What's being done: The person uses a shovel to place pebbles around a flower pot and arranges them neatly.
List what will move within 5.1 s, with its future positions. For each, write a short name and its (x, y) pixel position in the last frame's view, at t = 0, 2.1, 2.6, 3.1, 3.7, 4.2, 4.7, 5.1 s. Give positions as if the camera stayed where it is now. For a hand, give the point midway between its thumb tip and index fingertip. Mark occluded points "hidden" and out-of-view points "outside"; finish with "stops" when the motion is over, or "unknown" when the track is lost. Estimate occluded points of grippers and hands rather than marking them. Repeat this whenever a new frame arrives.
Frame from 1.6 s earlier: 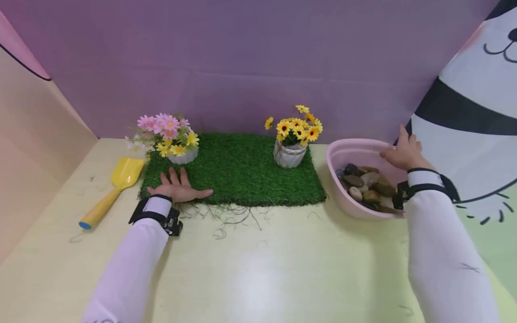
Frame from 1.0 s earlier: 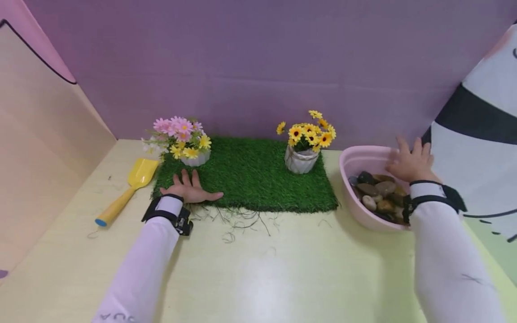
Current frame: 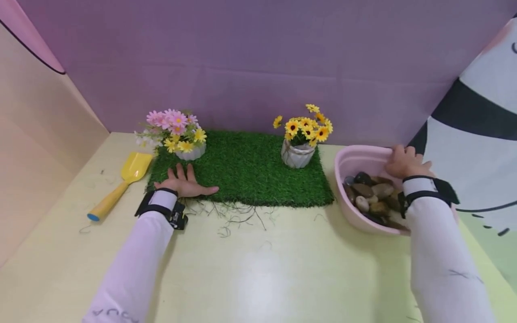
pink plastic basin: (390, 190) (389, 212) (385, 220) (381, 227) (378, 230) (373, 231) (358, 230) (342, 230)
right hand: (393, 160) (390, 175) unknown

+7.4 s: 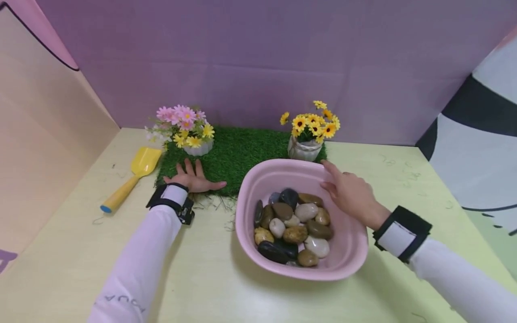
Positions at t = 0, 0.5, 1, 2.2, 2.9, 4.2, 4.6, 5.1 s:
pink plastic basin: (301, 219) (301, 219) (307, 227) (311, 237) stops
yellow toy shovel: (137, 177) (137, 177) (137, 177) (137, 177) (137, 177) (141, 168) (145, 162) (146, 161)
right hand: (323, 173) (326, 181) (330, 189) (334, 195) stops

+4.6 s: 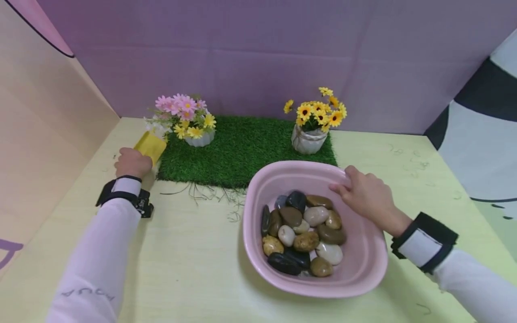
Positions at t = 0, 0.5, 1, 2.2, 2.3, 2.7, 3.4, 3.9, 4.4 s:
yellow toy shovel: (145, 154) (146, 153) (119, 139) (240, 151) (247, 156) (260, 170) (271, 185) (270, 193) (255, 179)
left hand: (138, 157) (137, 152) (109, 144) (244, 163) (250, 169) (271, 172) (271, 186) (260, 193) (237, 186)

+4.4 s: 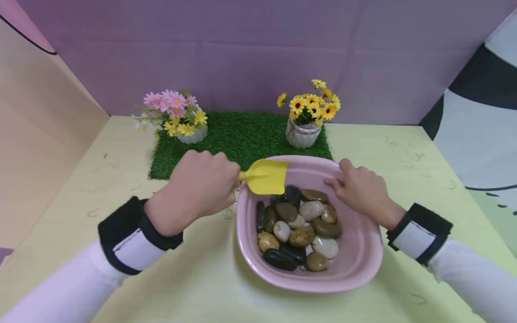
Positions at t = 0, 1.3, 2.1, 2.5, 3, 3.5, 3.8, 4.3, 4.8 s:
yellow toy shovel: (246, 176) (270, 200) (283, 205) (283, 210) (282, 202) (286, 200) (279, 202) (289, 201) (291, 203)
black rounded pebble: (292, 195) (292, 195) (302, 194) (311, 198) (314, 196) (307, 196) (307, 196) (317, 197) (319, 199)
brown oblong pebble: (314, 195) (314, 195) (314, 195) (314, 195) (314, 195) (322, 197) (327, 198) (333, 200) (333, 202)
left hand: (229, 184) (257, 205) (272, 215) (275, 214) (271, 206) (272, 206) (270, 205) (280, 206) (279, 201)

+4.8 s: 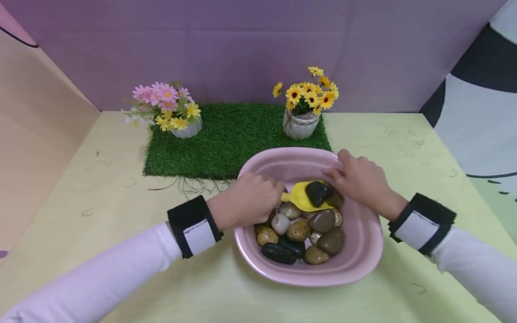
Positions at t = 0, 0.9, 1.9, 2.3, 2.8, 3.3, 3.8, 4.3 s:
yellow toy shovel: (289, 197) (298, 206) (302, 217) (298, 218) (299, 218) (262, 185) (219, 157) (192, 145)
black rounded pebble: (318, 193) (324, 209) (326, 226) (319, 230) (322, 230) (286, 191) (240, 156) (212, 142)
brown oblong pebble: (334, 198) (344, 211) (350, 233) (344, 241) (348, 241) (312, 196) (262, 155) (232, 138)
left hand: (277, 196) (283, 205) (284, 214) (287, 218) (285, 217) (244, 190) (202, 163) (178, 154)

